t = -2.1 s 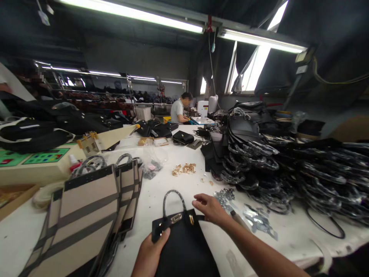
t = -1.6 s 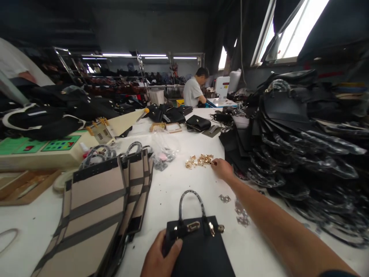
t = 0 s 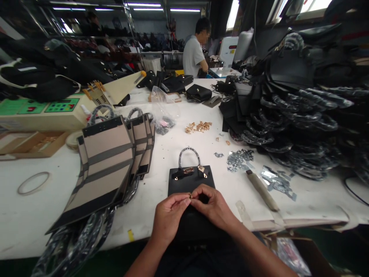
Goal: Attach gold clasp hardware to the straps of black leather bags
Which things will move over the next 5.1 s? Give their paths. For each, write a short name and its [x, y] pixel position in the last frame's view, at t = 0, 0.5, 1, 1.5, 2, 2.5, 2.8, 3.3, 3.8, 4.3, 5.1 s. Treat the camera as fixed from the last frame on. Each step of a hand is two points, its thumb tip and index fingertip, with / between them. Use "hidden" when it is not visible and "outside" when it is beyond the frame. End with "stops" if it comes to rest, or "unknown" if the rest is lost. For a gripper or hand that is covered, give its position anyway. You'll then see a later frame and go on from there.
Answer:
black leather bag panel with handle: [193, 209] [193, 209] [193, 209] [193, 209] [190, 208] [188, 206] [187, 207] [189, 203] [182, 200] stops
small gold clasp piece: [190, 197] [191, 201] [191, 201] [189, 198] [192, 186] [194, 183] [194, 181] [198, 170] [192, 168] [189, 170] [191, 171]
left hand: [189, 199]/[189, 198] [190, 202]/[191, 202] [190, 205]/[192, 205] [187, 201]/[180, 190] [178, 190]/[174, 180] [181, 173]/[167, 163] [183, 172]/[176, 171] [175, 168]/[188, 171] [170, 164]/[189, 168] [170, 165]/[186, 168] [171, 165]/[186, 170]
right hand: [191, 200]/[193, 200] [192, 205]/[195, 207] [192, 198]/[191, 205] [193, 202]/[189, 197] [194, 187]/[195, 187] [194, 186]/[195, 183] [194, 184]/[194, 182] [201, 173]/[197, 169] [194, 169]/[190, 168] [191, 171]/[190, 171] [194, 171]/[190, 171]

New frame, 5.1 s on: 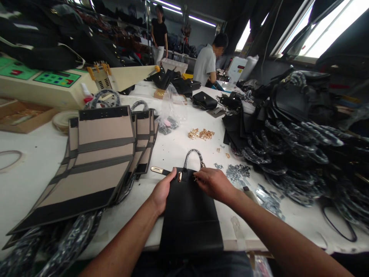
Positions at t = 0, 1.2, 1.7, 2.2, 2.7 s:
right hand: [199, 180]/[195, 179] [197, 183]/[197, 184] [195, 184]/[198, 187] [196, 182]/[194, 180] [196, 183]/[191, 174]

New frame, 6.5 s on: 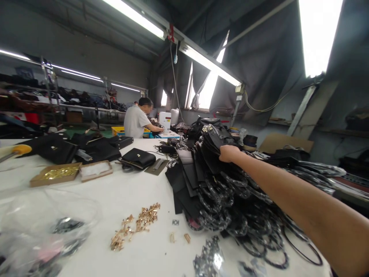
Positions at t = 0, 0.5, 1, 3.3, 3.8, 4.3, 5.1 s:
stack of black leather bag panels: [218, 146] [235, 146] [258, 210] hidden hidden outside hidden
right hand: [218, 158]/[222, 155] [238, 140]/[238, 138] outside unknown

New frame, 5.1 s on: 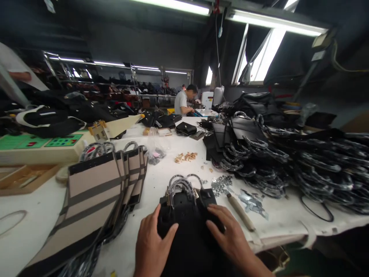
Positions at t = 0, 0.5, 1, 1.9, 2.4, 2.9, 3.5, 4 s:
stack of black leather bag panels: [189, 229] [190, 217] [189, 221] [183, 236] [180, 238] [180, 237] [181, 233] [181, 232]
small gold clasp piece: [210, 170] [206, 164] [194, 175] [166, 222] [162, 226] [165, 227] [163, 224] hidden
right hand: [209, 222]/[207, 210] [207, 166]/[207, 168] [197, 180]/[198, 182] [170, 232]/[171, 222] [170, 233]/[171, 226] [172, 235]/[175, 233] [172, 232]/[171, 221] [174, 230]/[170, 229]

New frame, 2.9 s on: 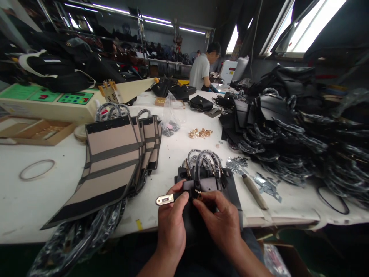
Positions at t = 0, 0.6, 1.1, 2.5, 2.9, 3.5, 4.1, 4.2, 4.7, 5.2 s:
stack of black leather bag panels: [205, 204] [205, 200] [205, 199] hidden [214, 184] [213, 200] [214, 202] [217, 203] [215, 204] [212, 203]
small gold clasp piece: [217, 145] [217, 145] [217, 145] [217, 145] [222, 140] [217, 195] [209, 192] [212, 189] [227, 176] [225, 183]
left hand: [184, 191]/[181, 185] [188, 193]/[185, 184] [189, 188]/[191, 185] unknown
right hand: [198, 201]/[200, 199] [199, 198]/[197, 189] [201, 197]/[195, 196] [220, 143]/[220, 142] [222, 140]/[220, 140] [224, 201]/[221, 203] [220, 195]/[218, 192] [220, 192]/[217, 189] [236, 180]/[234, 173] [233, 187]/[231, 181]

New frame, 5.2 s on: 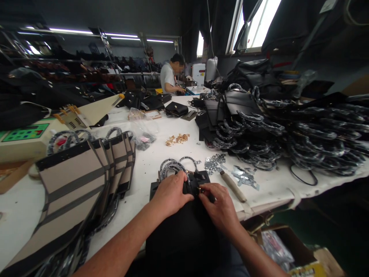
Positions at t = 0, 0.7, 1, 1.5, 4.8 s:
stack of black leather bag panels: [183, 217] [186, 216] [186, 216] [186, 216] [178, 204]
left hand: [190, 196]/[186, 182] [191, 192]/[190, 187] [191, 191]/[189, 189] [190, 191]/[186, 188] unknown
right hand: [202, 194]/[199, 188] [200, 193]/[196, 186] [202, 194]/[199, 187] [201, 196]/[198, 190] [187, 147]/[186, 146]

